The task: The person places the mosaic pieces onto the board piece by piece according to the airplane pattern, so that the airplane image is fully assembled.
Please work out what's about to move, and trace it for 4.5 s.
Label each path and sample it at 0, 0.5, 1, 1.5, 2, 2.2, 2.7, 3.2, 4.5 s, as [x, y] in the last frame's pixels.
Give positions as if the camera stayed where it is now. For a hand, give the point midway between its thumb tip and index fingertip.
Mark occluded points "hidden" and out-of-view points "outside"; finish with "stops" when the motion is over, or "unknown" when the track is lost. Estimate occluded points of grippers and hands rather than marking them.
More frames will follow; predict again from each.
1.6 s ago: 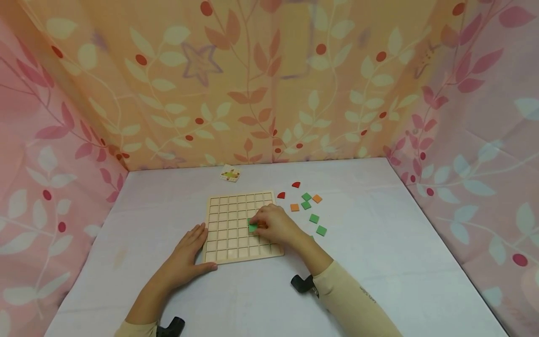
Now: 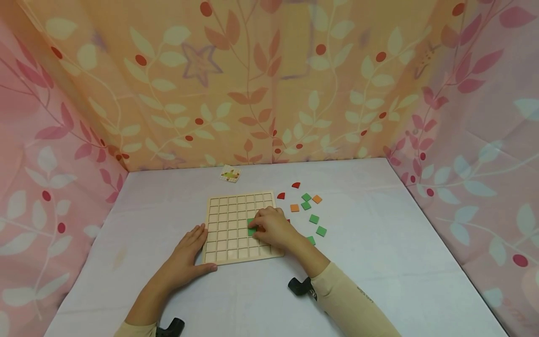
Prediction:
right hand: [248, 233] [248, 231] [278, 218] [309, 223] [321, 225] [323, 224] [322, 229] stops

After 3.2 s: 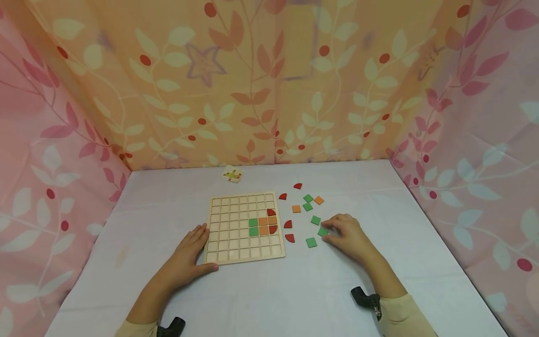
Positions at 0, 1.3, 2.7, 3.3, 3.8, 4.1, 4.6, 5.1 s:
green square tile: [323, 231] [322, 230] [283, 211] [262, 213] [249, 219] [243, 222] stops
right hand: [322, 233] [322, 231] [280, 214] [259, 214] [245, 220] [240, 223] stops

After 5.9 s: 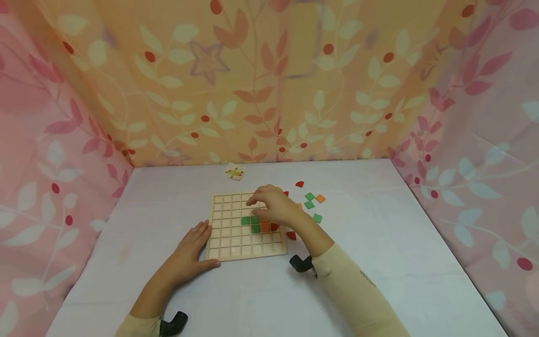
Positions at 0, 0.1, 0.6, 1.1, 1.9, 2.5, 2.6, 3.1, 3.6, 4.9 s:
green square tile: [313, 240] [313, 240] [313, 240] [313, 240] [313, 240] [313, 240] [313, 240] [312, 239] [313, 240] [282, 215]
right hand: [248, 210] [253, 208] [287, 209] [305, 225] [313, 231] [311, 239] [311, 240] [310, 242] [310, 243] [281, 218]

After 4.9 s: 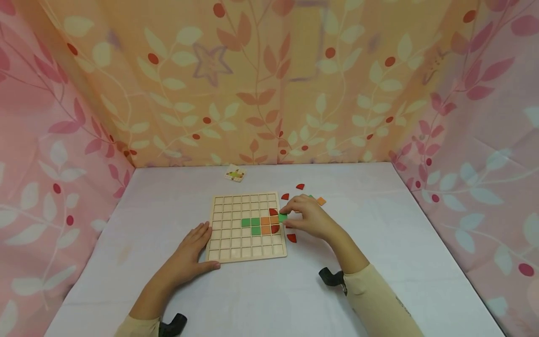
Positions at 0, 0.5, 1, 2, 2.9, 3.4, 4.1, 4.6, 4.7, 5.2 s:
green square tile: [283, 217] [265, 217] [251, 226] [246, 232] stops
right hand: [281, 221] [263, 220] [248, 228] [242, 233] [241, 235] [242, 233] [275, 206] [292, 202] [293, 203] [295, 206]

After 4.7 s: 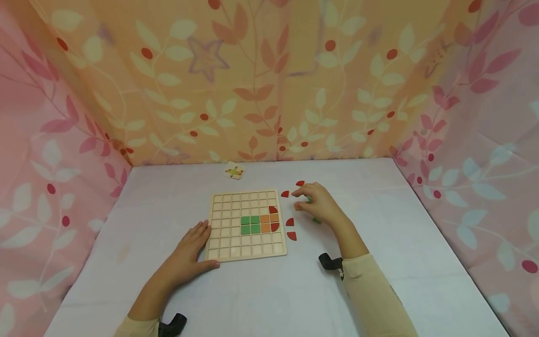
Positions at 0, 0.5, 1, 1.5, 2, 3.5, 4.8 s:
orange square tile: [297, 208] [297, 208] [298, 206] [298, 206] [298, 207] [259, 205] [246, 210]
right hand: [293, 201] [295, 204] [296, 206] [295, 207] [295, 207] [255, 205] [241, 210]

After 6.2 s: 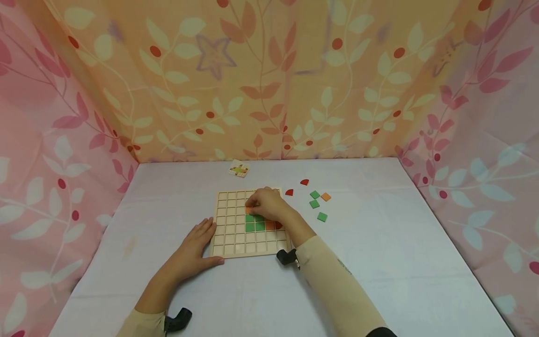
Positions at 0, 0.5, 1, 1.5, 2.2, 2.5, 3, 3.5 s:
right hand: [245, 209] [254, 199] [276, 189] [295, 182] [303, 182] [303, 183] [302, 183] [292, 181]

